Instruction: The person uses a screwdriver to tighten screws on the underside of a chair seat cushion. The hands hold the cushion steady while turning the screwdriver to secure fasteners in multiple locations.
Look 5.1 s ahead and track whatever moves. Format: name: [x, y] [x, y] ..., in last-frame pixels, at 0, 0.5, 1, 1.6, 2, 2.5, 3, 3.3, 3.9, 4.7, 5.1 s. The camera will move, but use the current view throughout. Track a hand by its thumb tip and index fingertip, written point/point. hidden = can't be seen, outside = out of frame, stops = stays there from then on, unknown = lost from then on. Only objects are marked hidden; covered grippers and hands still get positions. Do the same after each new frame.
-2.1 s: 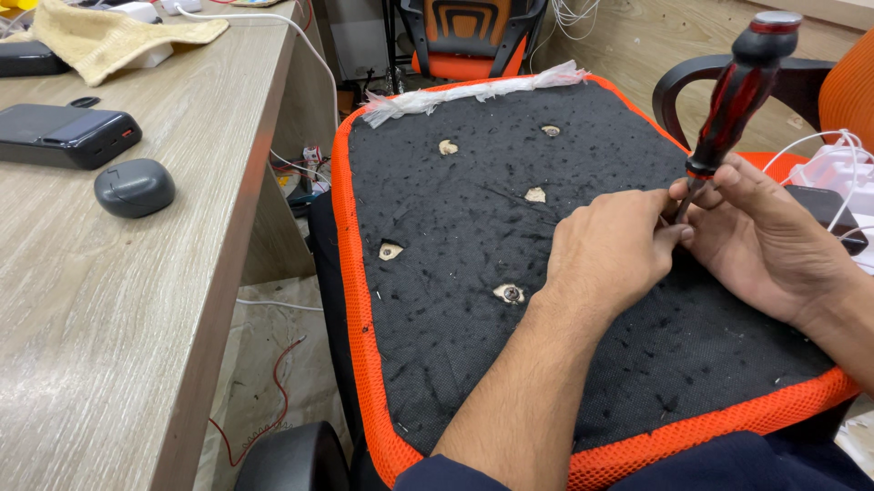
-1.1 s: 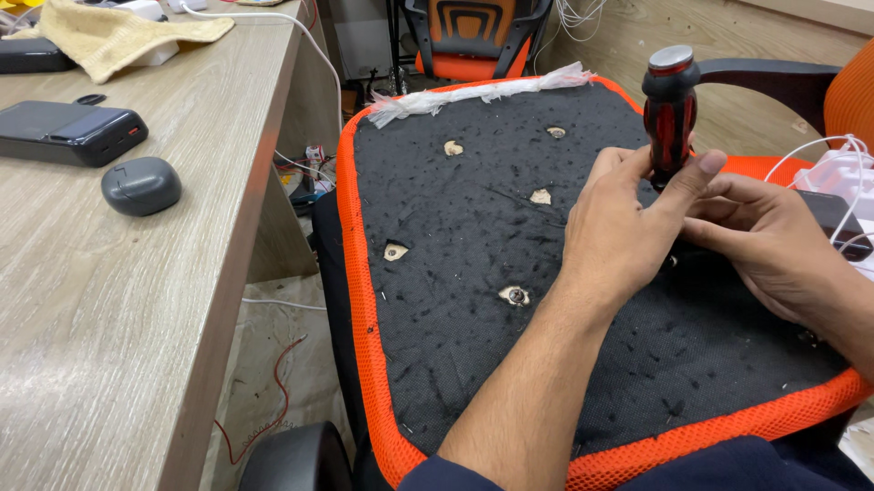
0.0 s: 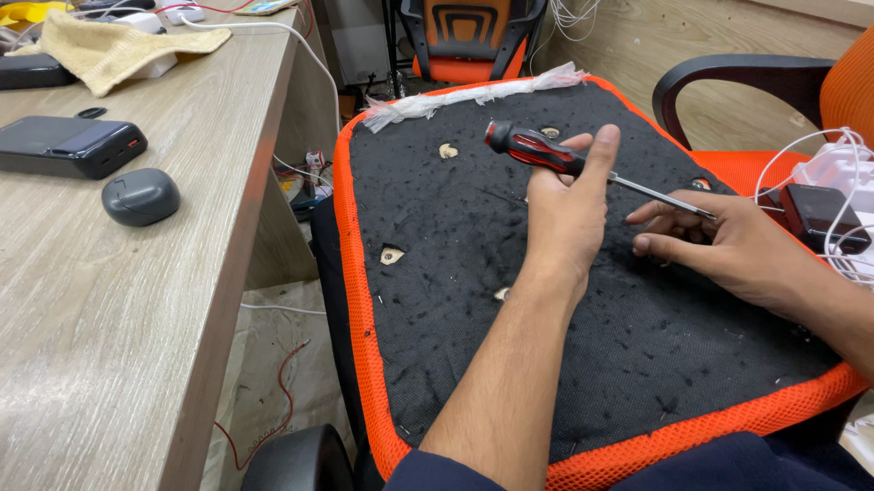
red and black screwdriver: [563, 161] [538, 161] [534, 164] [531, 165] [531, 164] [533, 163] [613, 149] [667, 153] [775, 119] [796, 157] [801, 160]
left hand: [612, 136]/[591, 146] [550, 123]/[573, 151] [543, 126]/[568, 165] [540, 130]/[562, 168] [541, 129]/[564, 167] [546, 130]/[568, 170] [654, 143]/[619, 140] [718, 167]/[677, 160] [664, 263]/[655, 230] [683, 256]/[661, 229] [671, 260]/[668, 242]
right hand: [648, 245]/[634, 226] [631, 263]/[633, 254] [629, 263]/[625, 241] [637, 250]/[637, 228] [643, 244]/[644, 229] [643, 242]/[646, 224] [683, 203]/[688, 161] [676, 206]/[673, 163] [744, 141]/[708, 117] [745, 142]/[719, 141] [765, 142]/[738, 137]

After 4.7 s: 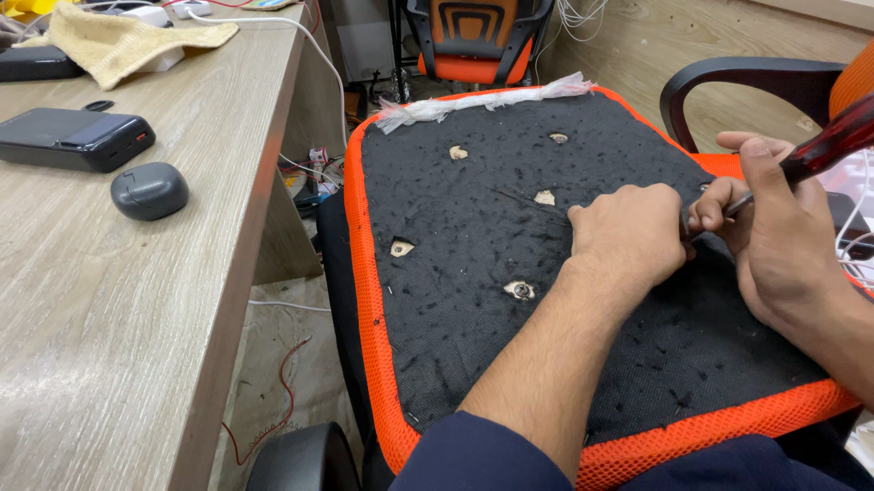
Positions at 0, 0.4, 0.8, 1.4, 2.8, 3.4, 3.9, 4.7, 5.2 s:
red and black screwdriver: [806, 161] [811, 164] [812, 156] [814, 151] [817, 155] [820, 157] [816, 154] [802, 148] [779, 134]
left hand: [689, 258]/[667, 231] [678, 262]/[674, 244] [683, 273]/[671, 253] [686, 271]/[680, 252] [685, 270]/[679, 246] [688, 269]/[678, 243] [689, 269]/[675, 244] [697, 257]/[683, 240] [672, 253]/[688, 229]
right hand: [755, 145]/[727, 143] [775, 145]/[747, 140] [791, 150]/[740, 152] [801, 154]/[764, 137] [787, 155]/[764, 139] [798, 158]/[772, 136] [788, 158]/[764, 142] [774, 166]/[754, 133] [780, 161]/[744, 138]

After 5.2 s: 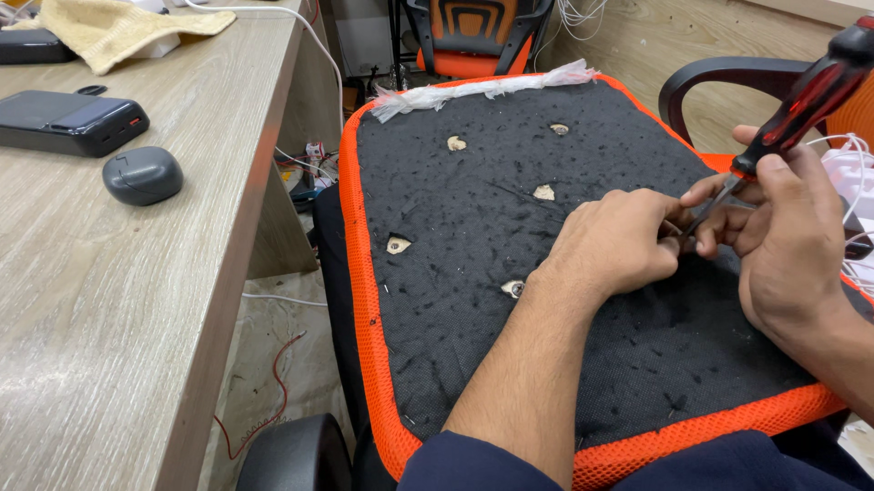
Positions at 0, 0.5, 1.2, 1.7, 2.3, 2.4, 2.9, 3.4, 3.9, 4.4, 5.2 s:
red and black screwdriver: [778, 134] [760, 132] [746, 130] [752, 131] [745, 125] [740, 124] [741, 124] [749, 124] [744, 125] stops
right hand: [778, 160]/[743, 137] [762, 162]/[736, 149] [733, 173]/[732, 157] [739, 169]/[737, 155] [729, 168]/[739, 147] [740, 165]/[736, 148] [730, 165]/[732, 150] [730, 169]/[733, 152] [730, 162]/[722, 146] [724, 168]/[712, 159] [725, 168]/[731, 148]

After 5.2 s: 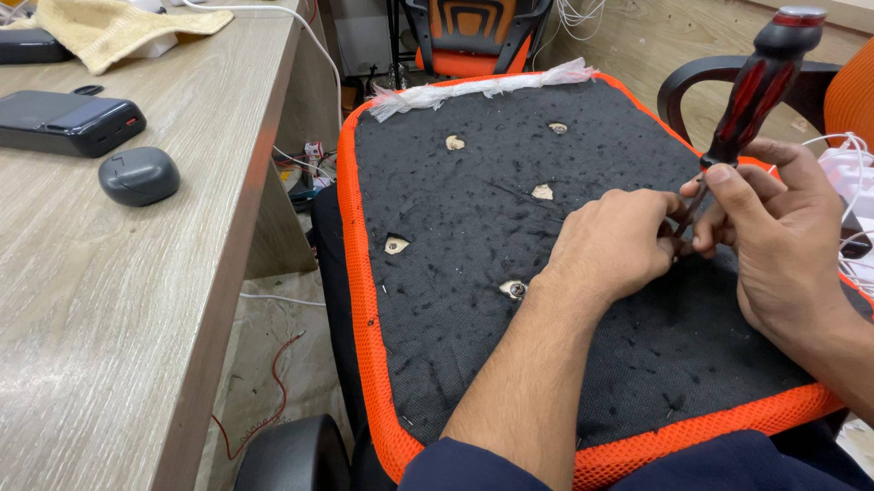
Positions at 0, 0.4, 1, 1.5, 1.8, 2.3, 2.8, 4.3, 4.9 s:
red and black screwdriver: [739, 123] [740, 121] [746, 122] [753, 124] [745, 125] [770, 130] [771, 133] [771, 124] [799, 176]
left hand: [669, 250]/[683, 223] [667, 255]/[679, 232] [676, 251]/[680, 231] [678, 257]/[682, 225] [660, 254]/[681, 230] [670, 255]/[682, 232] [662, 263]/[668, 244] [662, 256]/[683, 236] [658, 263]/[687, 236]
right hand: [723, 167]/[729, 148] [728, 167]/[723, 149] [727, 166]/[737, 153] [738, 157]/[733, 141] [745, 168]/[726, 155] [761, 160]/[727, 144] [750, 169]/[760, 126] [740, 163]/[750, 130] [735, 168]/[739, 147]

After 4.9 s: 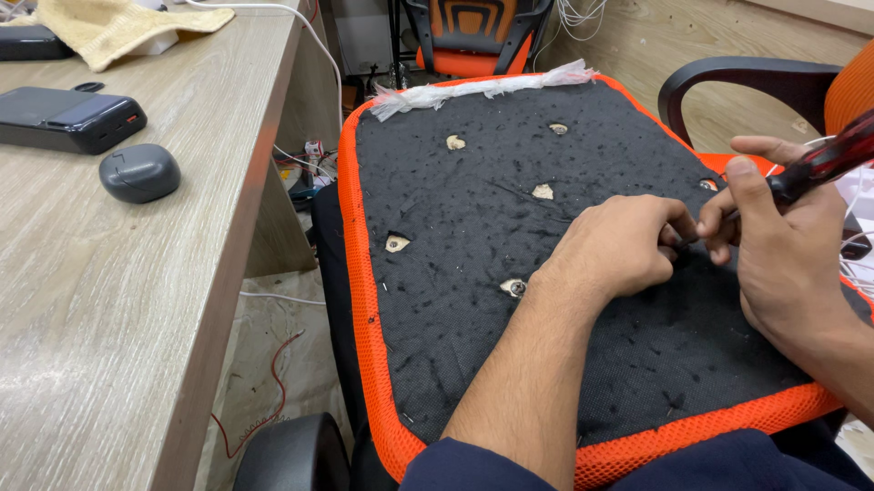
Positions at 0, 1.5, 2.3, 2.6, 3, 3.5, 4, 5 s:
red and black screwdriver: [800, 176] [757, 129] [750, 122] [746, 122] [735, 121] [740, 125] [749, 125] [746, 120]
left hand: [658, 263]/[687, 236] [671, 257]/[675, 235] [663, 253]/[686, 228] [668, 255]/[681, 231] [675, 266]/[679, 239] [670, 254]/[677, 236] stops
right hand: [736, 168]/[740, 147] [728, 168]/[742, 137] [745, 166]/[738, 145] [738, 164]/[746, 142] [726, 171]/[726, 150] [730, 163]/[715, 157] [734, 162]/[728, 153] [735, 169]/[728, 153]

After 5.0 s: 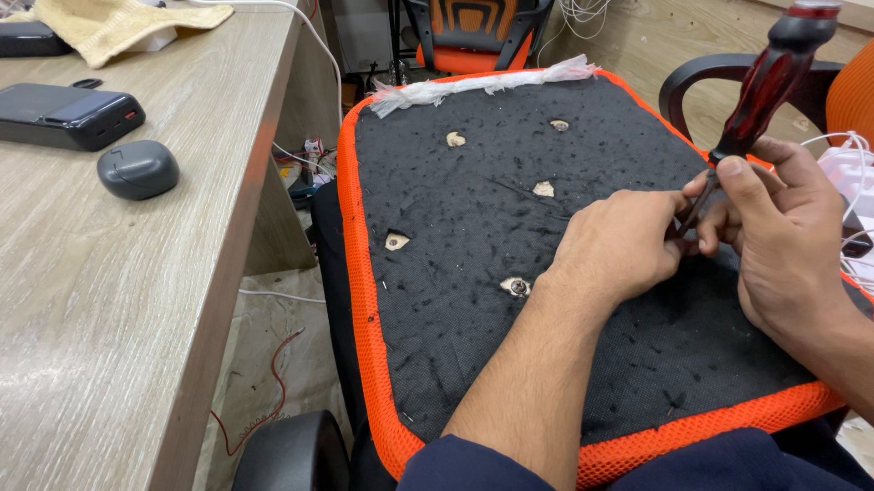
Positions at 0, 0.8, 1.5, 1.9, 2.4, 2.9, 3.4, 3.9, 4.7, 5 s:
red and black screwdriver: [747, 119] [750, 119] [740, 122] [744, 123] [773, 129] [756, 126] [804, 148] [788, 132] [811, 169] [821, 171]
right hand: [736, 167]/[729, 152] [738, 160]/[734, 144] [745, 165]/[719, 160] [747, 166]/[724, 158] [760, 168]/[740, 143] [748, 169]/[741, 145] [764, 155]/[734, 144] [794, 153]/[734, 128] [748, 156]/[730, 144] [785, 143]/[751, 146]

